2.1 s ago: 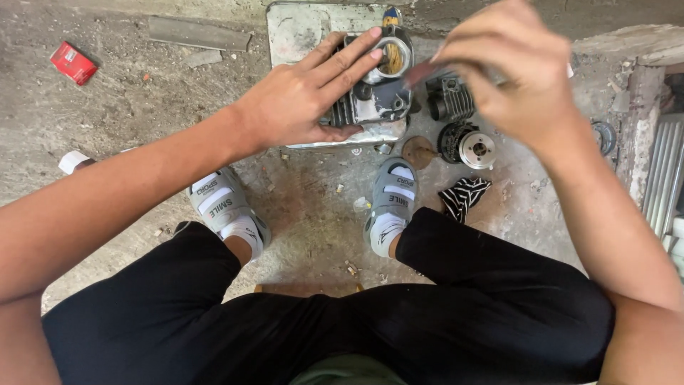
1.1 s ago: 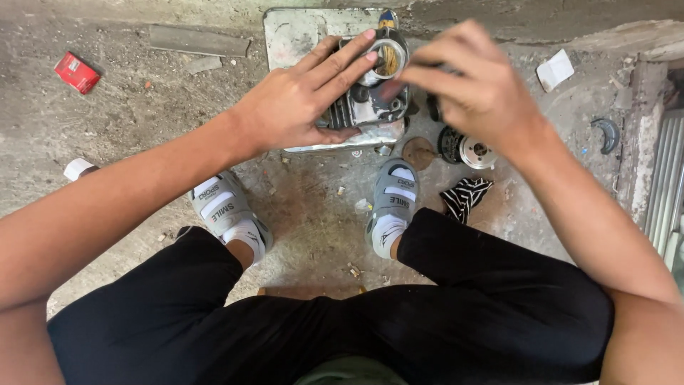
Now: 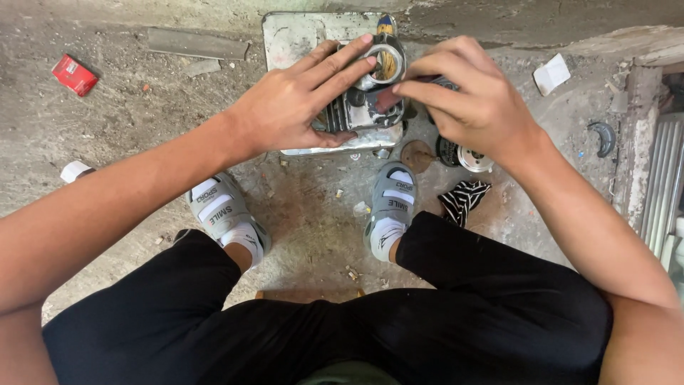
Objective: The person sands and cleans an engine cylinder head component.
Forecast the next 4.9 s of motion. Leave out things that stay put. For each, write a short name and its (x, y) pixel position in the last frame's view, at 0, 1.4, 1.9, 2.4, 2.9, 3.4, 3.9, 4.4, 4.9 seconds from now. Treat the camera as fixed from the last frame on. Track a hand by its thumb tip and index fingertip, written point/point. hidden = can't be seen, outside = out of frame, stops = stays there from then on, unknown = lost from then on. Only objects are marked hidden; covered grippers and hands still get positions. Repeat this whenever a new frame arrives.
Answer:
reddish-brown sandpaper stick: (410, 89) (434, 48) (414, 66) (420, 62) (420, 65) (420, 62) (414, 70) (458, 36) (462, 40)
right hand: (424, 80)/(406, 86) (452, 43)/(432, 51) (426, 77)/(416, 79) (434, 62)/(415, 75) (429, 64)/(415, 78) (418, 64)/(410, 79) (426, 70)/(410, 79) (477, 10)/outside (470, 20)/(455, 12)

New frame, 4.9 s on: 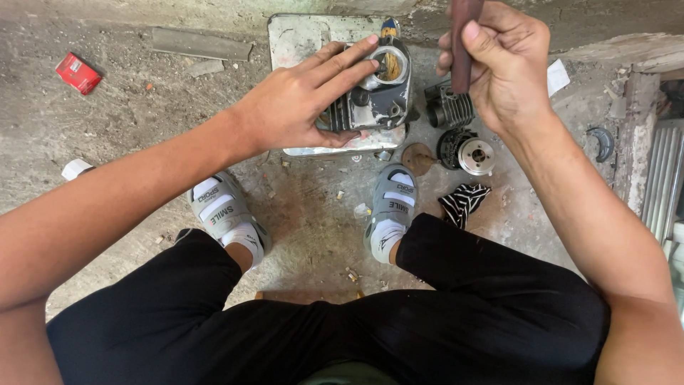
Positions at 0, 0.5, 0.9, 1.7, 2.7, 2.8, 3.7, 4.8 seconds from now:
reddish-brown sandpaper stick: (463, 45) (438, 49) (430, 56) (430, 66) (423, 64) (426, 60) (408, 85) (438, 45)
right hand: (471, 26)/(456, 17) (424, 70)/(427, 40) (435, 44)/(420, 55) (434, 55)/(423, 57) (414, 65)/(413, 58) (429, 60)/(419, 54) (389, 99)/(398, 90) (445, 41)/(434, 38)

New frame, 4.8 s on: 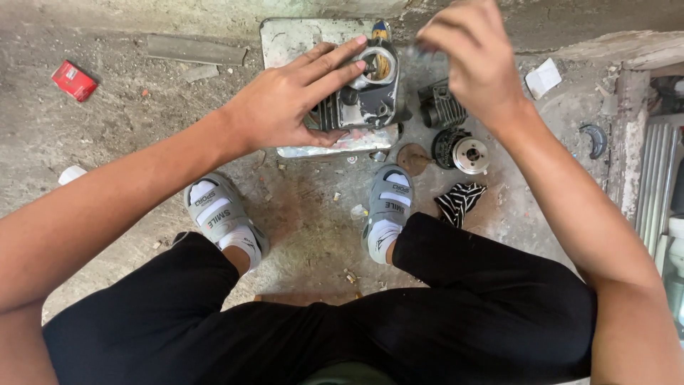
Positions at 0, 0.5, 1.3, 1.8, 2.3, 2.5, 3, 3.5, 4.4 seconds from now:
reddish-brown sandpaper stick: (430, 45) (396, 82) (407, 91) (414, 85) (404, 65) (392, 77) (405, 75) (392, 88) (378, 98)
right hand: (437, 41)/(425, 38) (396, 97)/(374, 88) (417, 102)/(393, 81) (435, 95)/(407, 79) (425, 75)/(396, 74) (406, 90)/(380, 85) (421, 78)/(401, 79) (417, 90)/(383, 91) (407, 107)/(367, 104)

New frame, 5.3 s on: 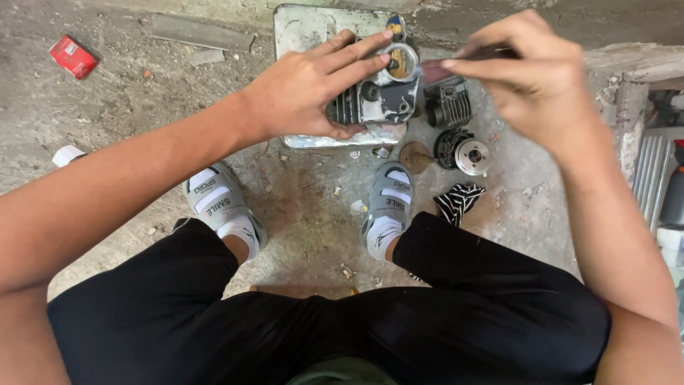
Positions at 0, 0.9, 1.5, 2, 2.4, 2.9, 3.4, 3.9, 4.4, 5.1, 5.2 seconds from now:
reddish-brown sandpaper stick: (457, 64) (428, 82) (440, 73) (435, 81) (424, 90) (425, 92) (439, 79) (422, 67) (396, 83) (429, 64) (418, 69)
left hand: (355, 129)/(386, 56) (362, 121)/(383, 53) (361, 124)/(379, 56) (362, 123)/(380, 55) (361, 127)/(380, 57) (361, 128)/(381, 62) (366, 130)/(385, 61) (371, 127)/(390, 61) (362, 136)/(377, 67) (366, 130)/(382, 52) (363, 127)/(380, 51)
right hand: (471, 73)/(444, 68) (446, 85)/(421, 91) (457, 85)/(430, 76) (456, 92)/(425, 85) (457, 110)/(411, 96) (451, 104)/(408, 93) (464, 94)/(429, 77) (440, 76)/(420, 56) (410, 95)/(391, 78) (447, 83)/(420, 66) (431, 76)/(409, 70)

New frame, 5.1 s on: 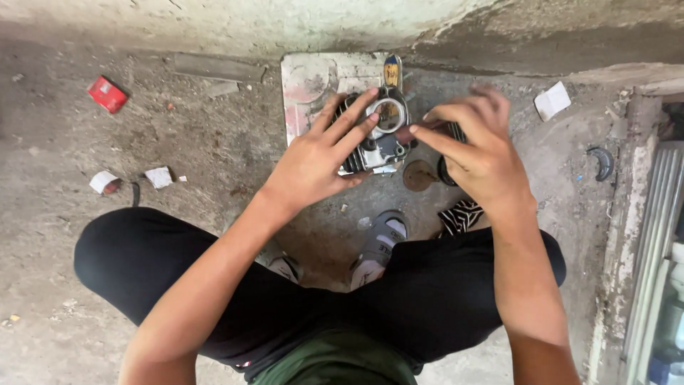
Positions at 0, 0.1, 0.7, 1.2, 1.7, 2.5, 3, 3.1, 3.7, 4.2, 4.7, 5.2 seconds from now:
reddish-brown sandpaper stick: (419, 128) (408, 134) (403, 140) (410, 130) (417, 134) (446, 127) (444, 125) (422, 135) (412, 136) (415, 127) (429, 121) (396, 138)
right hand: (436, 141)/(410, 133) (421, 137)/(399, 139) (425, 139)/(394, 136) (428, 134)/(400, 130) (425, 147)/(416, 132) (450, 139)/(437, 125) (443, 136)/(435, 121) (429, 145)/(415, 136) (422, 138)/(406, 127) (408, 135)/(413, 119) (419, 132)/(430, 112) (396, 142)/(404, 128)

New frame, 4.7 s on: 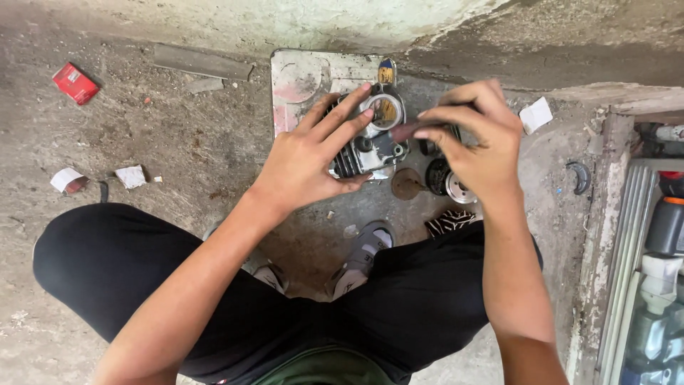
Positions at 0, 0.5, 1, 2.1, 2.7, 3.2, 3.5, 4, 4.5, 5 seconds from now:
reddish-brown sandpaper stick: (421, 124) (388, 140) (401, 129) (394, 137) (427, 111) (404, 129) (411, 124) (377, 142) (378, 143) (384, 135)
right hand: (411, 134)/(421, 115) (387, 144)/(396, 130) (398, 135)/(407, 117) (404, 137)/(397, 134) (428, 111)/(426, 108) (410, 127)/(405, 124) (420, 126)/(407, 118) (393, 139)/(380, 134) (400, 143)/(378, 139) (397, 132)/(382, 134)

